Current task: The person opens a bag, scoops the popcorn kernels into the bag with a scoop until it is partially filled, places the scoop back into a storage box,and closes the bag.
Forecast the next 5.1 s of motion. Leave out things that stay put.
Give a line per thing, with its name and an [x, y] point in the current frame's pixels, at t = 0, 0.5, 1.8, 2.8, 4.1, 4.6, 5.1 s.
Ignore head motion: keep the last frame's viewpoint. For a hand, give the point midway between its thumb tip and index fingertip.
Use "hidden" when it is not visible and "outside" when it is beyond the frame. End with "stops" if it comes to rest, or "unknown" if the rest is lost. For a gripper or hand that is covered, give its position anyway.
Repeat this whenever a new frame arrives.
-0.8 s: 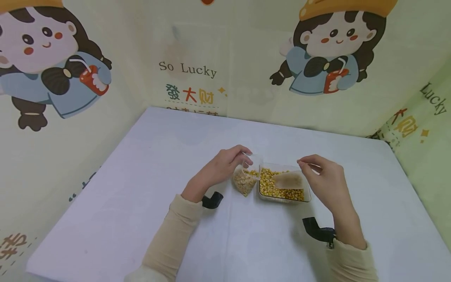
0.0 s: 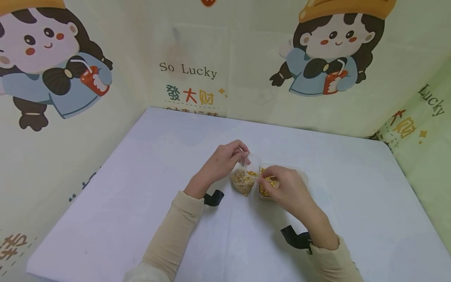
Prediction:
left hand: [247, 155] [237, 155] [237, 164] [239, 162] [242, 165] [246, 165] [248, 165]
right hand: [261, 182] [272, 168] [268, 168] [262, 165] [256, 167] [252, 165] [252, 165]

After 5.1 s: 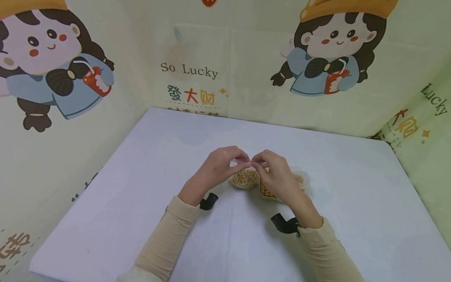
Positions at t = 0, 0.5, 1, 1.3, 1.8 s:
left hand: [248, 165] [248, 165] [241, 161] [238, 158] unknown
right hand: [252, 165] [254, 165] [261, 164] [265, 162] unknown

